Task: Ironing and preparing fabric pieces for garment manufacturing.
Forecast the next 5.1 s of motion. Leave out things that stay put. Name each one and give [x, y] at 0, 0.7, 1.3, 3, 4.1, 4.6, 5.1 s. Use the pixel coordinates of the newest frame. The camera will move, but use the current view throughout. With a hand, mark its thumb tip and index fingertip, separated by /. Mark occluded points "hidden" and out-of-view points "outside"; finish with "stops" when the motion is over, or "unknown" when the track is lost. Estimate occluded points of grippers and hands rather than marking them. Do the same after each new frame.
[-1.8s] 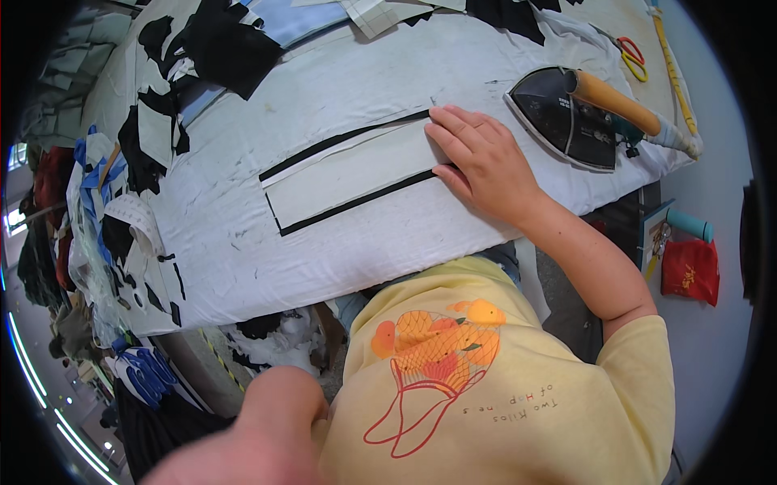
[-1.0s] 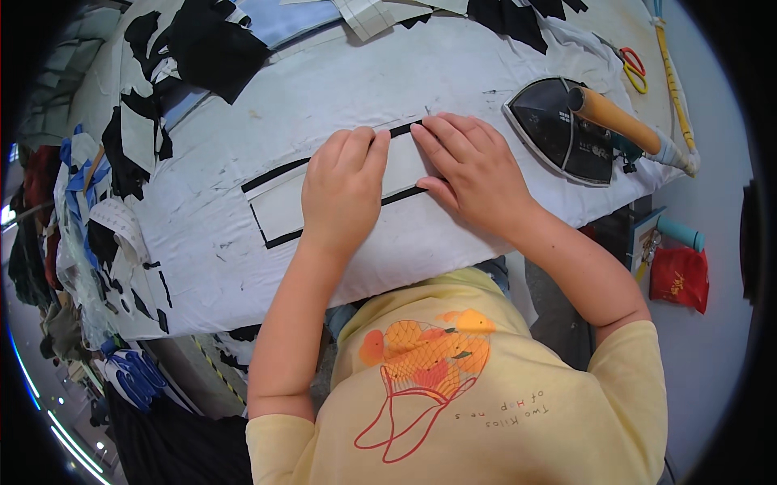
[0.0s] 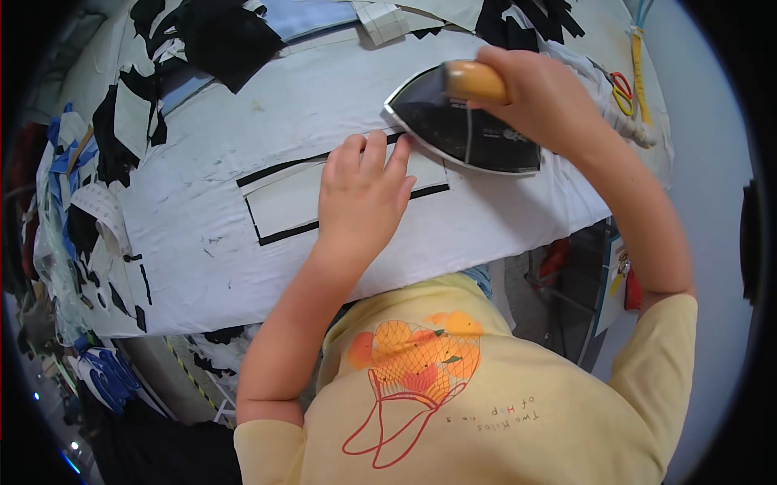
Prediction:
steam iron with wooden handle: [471, 115] [416, 130] [379, 138] [359, 145] [314, 161] [521, 125] [542, 120]
black rectangular fabric strip: [342, 182] [340, 184] [317, 194] [325, 190] [340, 193] stops
white rectangular template strip: [342, 184] [342, 188] [322, 197] [329, 194] [340, 191] stops
left hand: [399, 179]/[405, 140] [316, 184]/[328, 162] [277, 197]/[288, 177] [248, 205]/[250, 185] [208, 214]/[213, 201] [239, 198]/[245, 174] [244, 270]/[231, 246]
right hand: [482, 98]/[490, 73] [425, 109]/[416, 91] [386, 115]/[373, 100] [373, 117]/[364, 103] [307, 141]/[295, 130] [535, 114]/[542, 94] [473, 213]/[470, 200]

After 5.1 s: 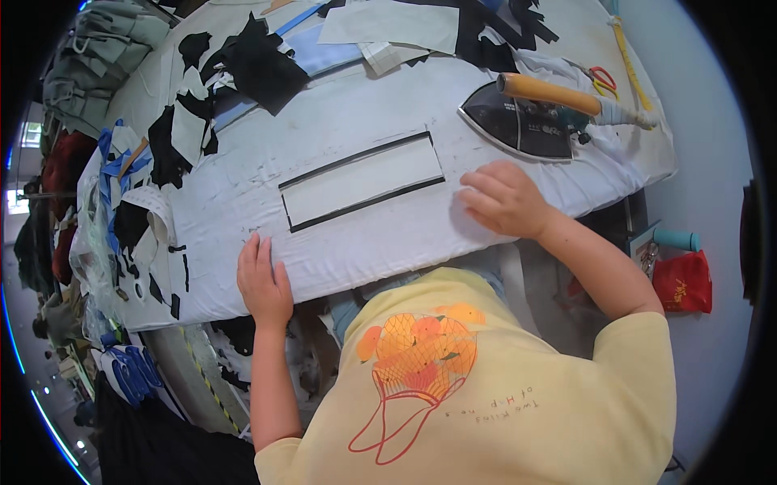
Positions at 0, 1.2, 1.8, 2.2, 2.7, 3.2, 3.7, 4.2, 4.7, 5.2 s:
black rectangular fabric strip: [362, 179] [366, 179] [365, 180] [391, 184] [362, 179] [358, 180] [361, 178] [362, 166] stops
white rectangular template strip: [362, 182] [360, 183] [359, 183] [358, 179] [167, 204] [187, 183] [217, 180] stops
left hand: [277, 262]/[267, 240] [402, 188]/[397, 190] [403, 184]/[398, 186] [381, 157]/[379, 160] [114, 221]/[117, 199] [237, 173]/[230, 147] [351, 216]/[353, 210] [333, 171]/[332, 171] stops
right hand: [472, 205]/[465, 190] [433, 207]/[438, 190] [427, 198]/[437, 189] [434, 206]/[443, 201] [433, 201]/[433, 183] [429, 189]/[430, 178] [415, 206]/[409, 191] [395, 152]/[402, 148] [397, 154]/[411, 151] [398, 154]/[412, 151]

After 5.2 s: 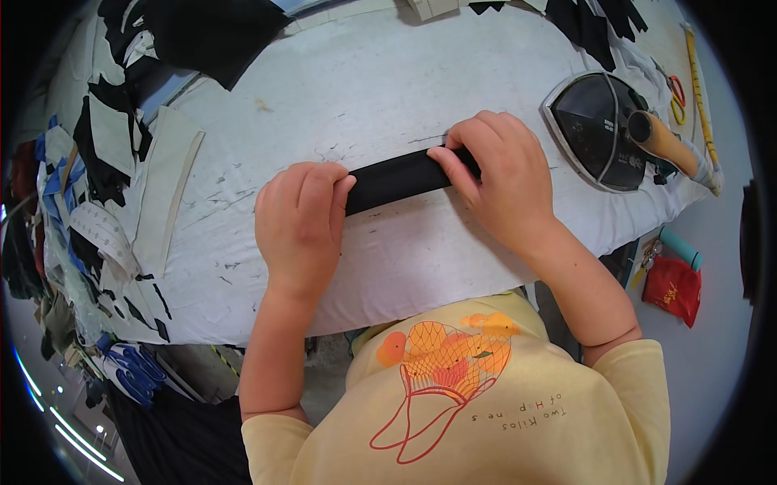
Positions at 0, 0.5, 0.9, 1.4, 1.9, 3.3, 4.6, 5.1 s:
steam iron with wooden handle: [607, 130] [607, 130] [607, 130] [607, 130] [607, 130] [480, 168] [433, 181] [428, 181]
black rectangular fabric strip: [386, 182] [381, 183] [378, 187] [378, 184] [379, 181] [359, 189] [348, 193] [344, 194]
left hand: [341, 177]/[335, 177] [387, 205]/[415, 170] [391, 192]/[438, 155] [386, 187]/[443, 149] [384, 184]/[447, 147] [312, 209]/[272, 201] [301, 216]/[272, 206] [294, 215]/[280, 201]
right hand: [439, 153]/[460, 151] [470, 153]/[490, 144] [479, 148]/[495, 144] [485, 188]/[478, 167] [545, 185]/[553, 150] [525, 185]/[530, 174] [470, 200]/[463, 188] [465, 202]/[459, 189]

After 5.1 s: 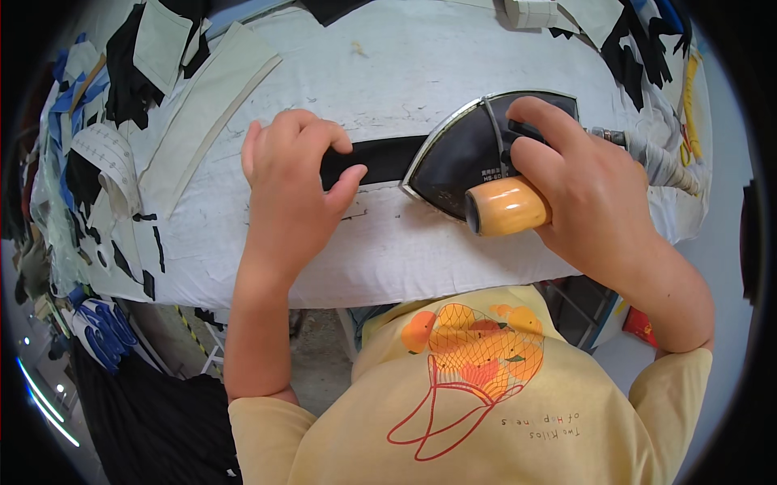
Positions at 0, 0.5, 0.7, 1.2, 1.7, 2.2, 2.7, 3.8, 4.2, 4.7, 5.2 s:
steam iron with wooden handle: [493, 162] [491, 161] [493, 160] [461, 162] [457, 160] [435, 165] [386, 166] [629, 175] [636, 179] stops
black rectangular fabric strip: [410, 158] [409, 158] [409, 158] [360, 162] [352, 162] [338, 162] hidden [439, 142] [418, 237] hidden hidden
left hand: [350, 170]/[343, 150] [339, 160]/[326, 154] [337, 156]/[324, 152] [335, 154]/[321, 153] [328, 150]/[317, 155] [319, 154]/[316, 154] [258, 151]/[260, 145] [347, 157]/[331, 137] [396, 256]/[358, 265] [420, 212]/[421, 191] [419, 216]/[429, 200]
right hand: [531, 184]/[535, 168] [530, 185]/[535, 167] [534, 186]/[533, 165] [502, 179]/[498, 161] [492, 176]/[483, 154] [475, 180]/[465, 162] [413, 188]/[396, 168] [636, 194]/[658, 166] [500, 237]/[490, 209] unknown

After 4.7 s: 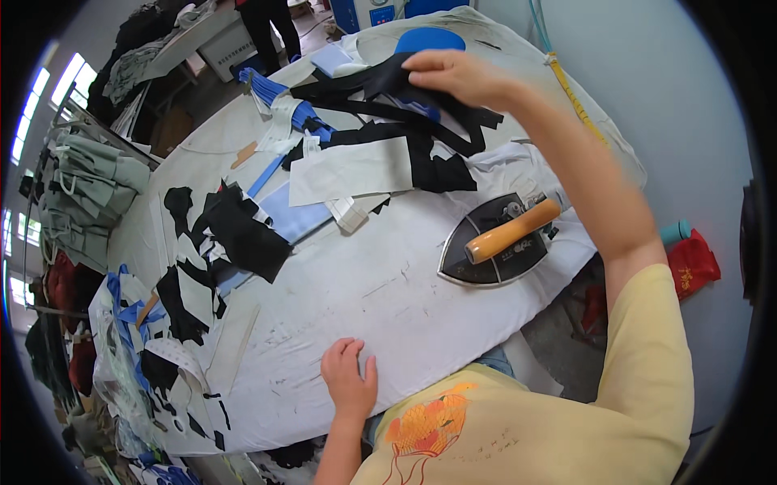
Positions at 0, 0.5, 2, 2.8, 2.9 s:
steam iron with wooden handle: [498, 240] [498, 240] [512, 230] stops
left hand: [364, 360]/[356, 348] [369, 362]/[367, 351] [360, 377]/[356, 365] [350, 412]/[337, 385] [350, 411]/[337, 385]
right hand: [403, 83]/[396, 80] [418, 71]/[422, 64] [500, 214]/[502, 204] [483, 332]/[466, 330] [483, 333]/[467, 329]

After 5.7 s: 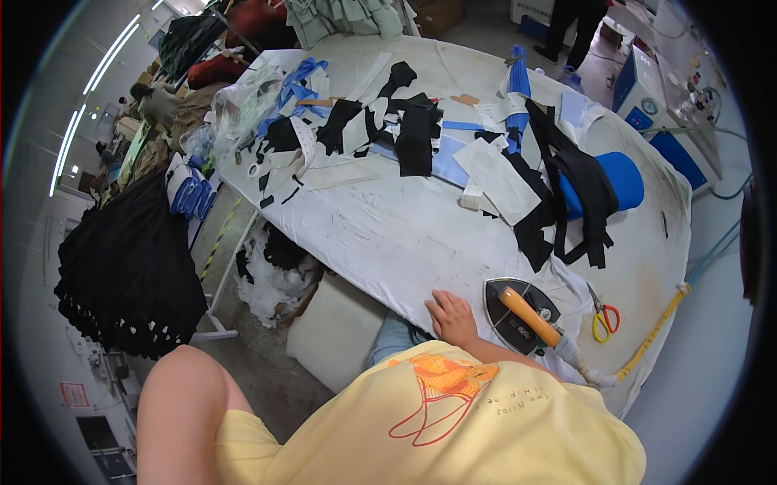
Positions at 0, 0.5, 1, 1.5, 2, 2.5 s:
right hand: [436, 318]/[429, 303] [440, 320]/[431, 304] [438, 320]/[431, 304] [443, 317]/[440, 308] [457, 318]/[456, 307] [454, 306]/[457, 301]

